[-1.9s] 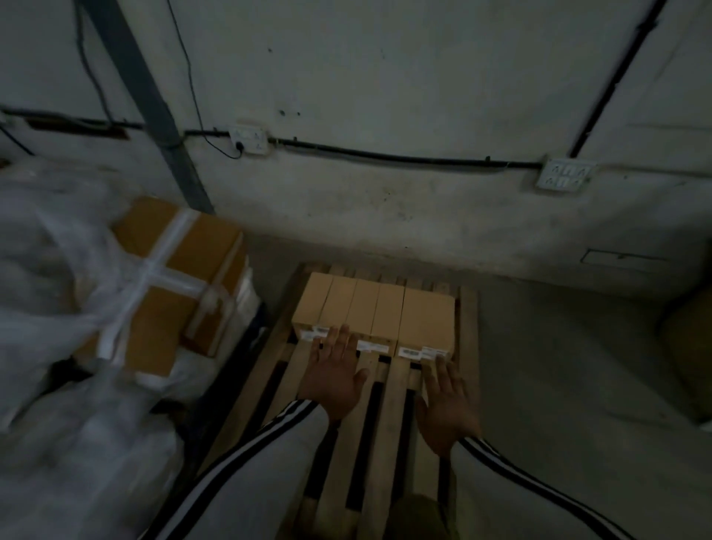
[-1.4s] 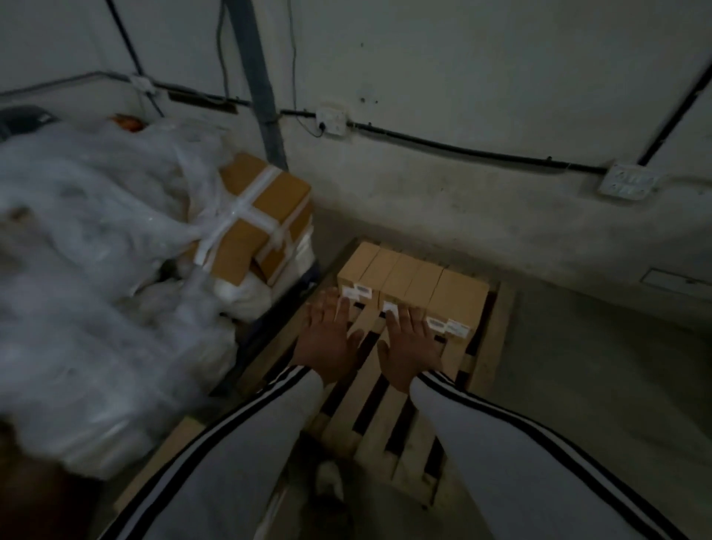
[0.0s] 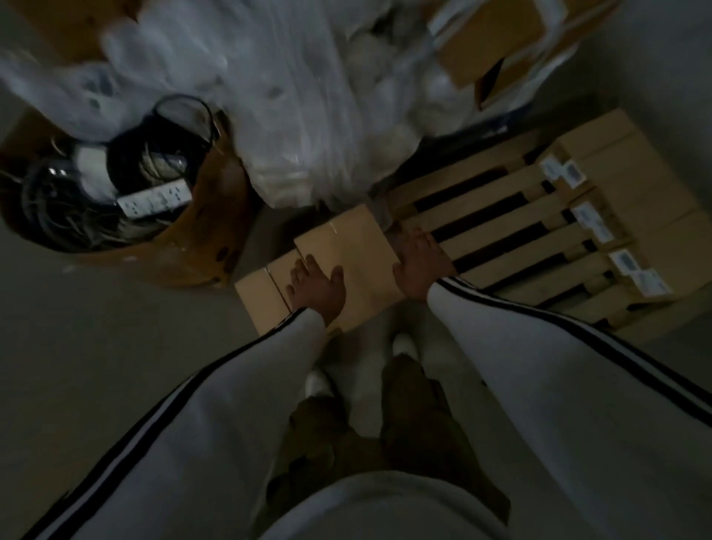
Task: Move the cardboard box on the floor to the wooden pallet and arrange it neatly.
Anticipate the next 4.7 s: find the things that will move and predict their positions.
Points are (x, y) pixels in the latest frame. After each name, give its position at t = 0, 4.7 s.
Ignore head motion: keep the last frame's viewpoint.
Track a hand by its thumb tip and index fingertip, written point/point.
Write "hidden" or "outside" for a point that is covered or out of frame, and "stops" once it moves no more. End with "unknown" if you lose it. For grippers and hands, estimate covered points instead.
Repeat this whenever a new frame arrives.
brown cardboard box with barcode labels: (349, 263) outside
left hand: (336, 265)/(305, 255) outside/(698, 127)
right hand: (395, 262)/(406, 230) outside

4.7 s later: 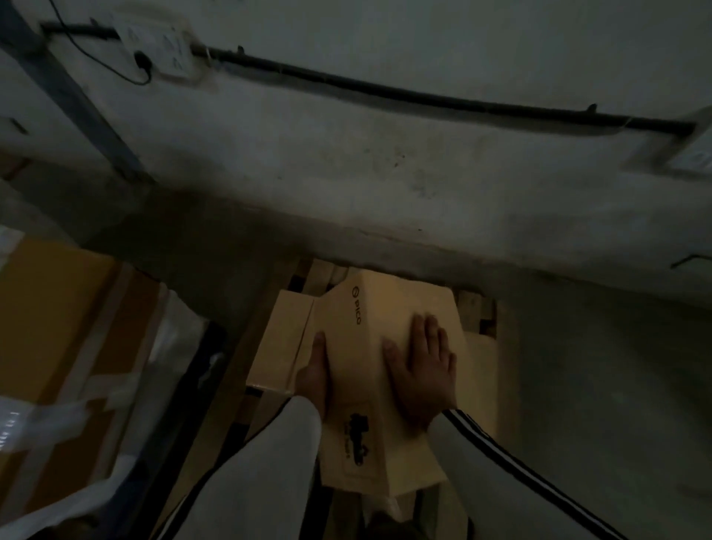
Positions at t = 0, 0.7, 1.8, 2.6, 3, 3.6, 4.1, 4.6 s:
brown cardboard box with barcode labels: (387, 379) (318, 343) (294, 338) (296, 338) (294, 336) (292, 338) stops
left hand: (324, 333)/(326, 359) (268, 315)/(279, 322) (246, 359)/(259, 369) (244, 353)/(260, 362) (239, 350)/(258, 355) (268, 360)/(270, 331) (272, 375)/(267, 333) (264, 391)/(267, 338)
right hand: (387, 346)/(420, 314) (312, 351)/(328, 333) (306, 362)/(314, 365) (305, 363)/(317, 358) (303, 364)/(313, 360) (272, 367)/(293, 340) (286, 374)/(314, 351) (304, 377)/(326, 356)

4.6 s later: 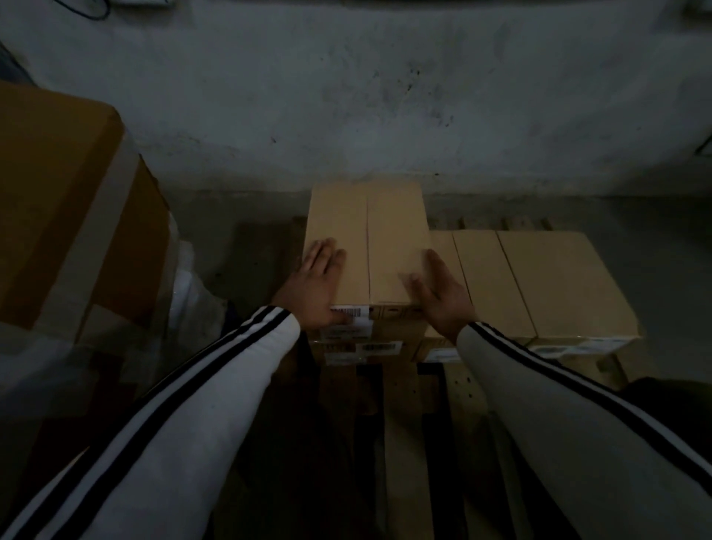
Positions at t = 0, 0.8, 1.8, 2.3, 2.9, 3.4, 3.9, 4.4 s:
left hand: (354, 318)/(340, 246) (368, 316)/(341, 247) (364, 274)/(339, 246) (372, 271)/(346, 250) outside unknown
right hand: (410, 275)/(425, 251) (425, 341)/(422, 328) (379, 270)/(393, 240) (385, 276)/(394, 246) outside unknown

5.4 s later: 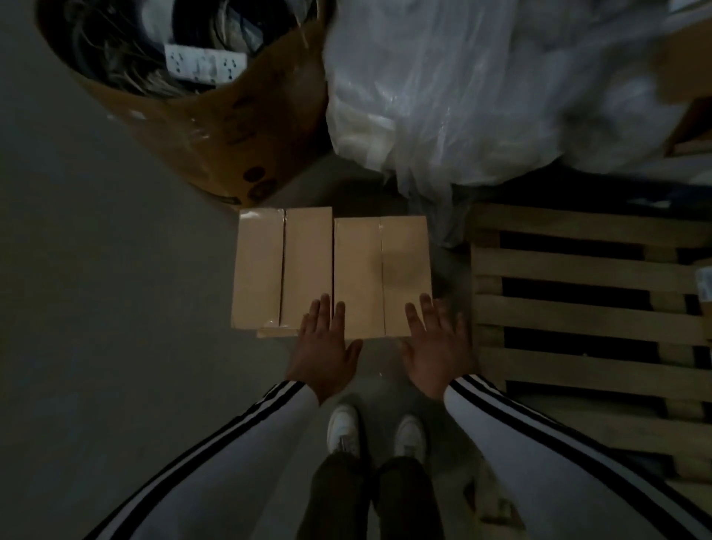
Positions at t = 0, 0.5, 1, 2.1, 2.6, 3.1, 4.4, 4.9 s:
brown cardboard box with barcode labels: (383, 276) (383, 276) (389, 280) (398, 264) (434, 278) (494, 303) hidden hidden
left hand: (360, 335)/(338, 298) (346, 346)/(342, 336) (349, 343)/(361, 338) (355, 233)/(348, 248) unknown
right hand: (399, 338)/(411, 299) (407, 333)/(432, 296) (420, 328)/(430, 319) (443, 241)/(437, 244) unknown

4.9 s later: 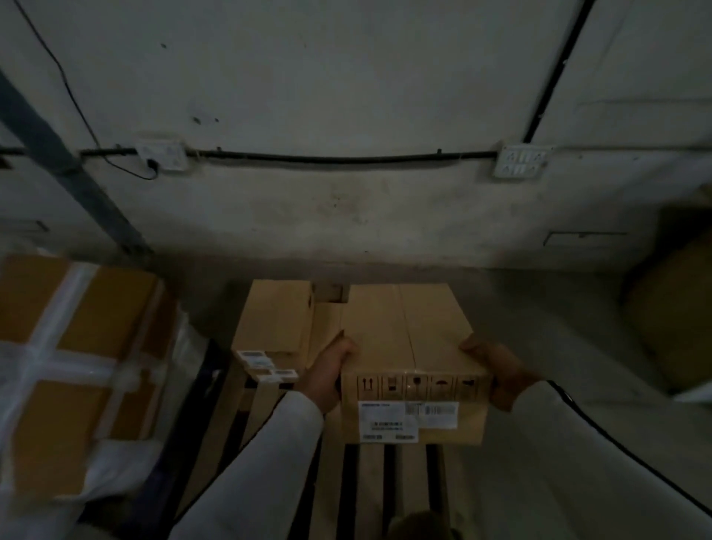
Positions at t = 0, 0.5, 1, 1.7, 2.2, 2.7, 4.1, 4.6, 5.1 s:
brown cardboard box with barcode labels: (412, 359) (373, 326) (345, 328) (340, 326) (342, 324) (338, 326) (336, 327) (336, 327) (343, 323)
left hand: (360, 348)/(367, 346) (348, 320)/(338, 309) (337, 337)/(318, 315) (323, 356)/(317, 320) (319, 335)/(311, 318) (313, 330)/(307, 315) (252, 326)/(240, 337) (320, 329)/(310, 310) (318, 328)/(311, 312)
right hand: (458, 349)/(450, 352) (410, 312)/(406, 314) (376, 324)/(364, 323) (338, 311)/(347, 292) (350, 323)/(372, 308) (348, 324)/(356, 316) (321, 321)/(330, 304) (328, 318)/(332, 306) (370, 300)/(371, 306)

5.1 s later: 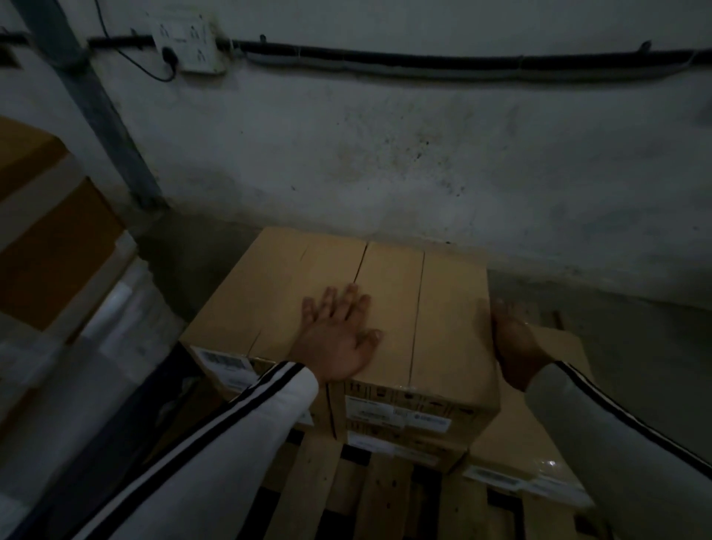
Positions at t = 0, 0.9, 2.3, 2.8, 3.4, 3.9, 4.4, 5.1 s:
brown cardboard box with barcode labels: (421, 334) (409, 326) (404, 338) (404, 338) hidden hidden hidden hidden
right hand: (497, 292)/(484, 310) (477, 361)/(494, 350) unknown

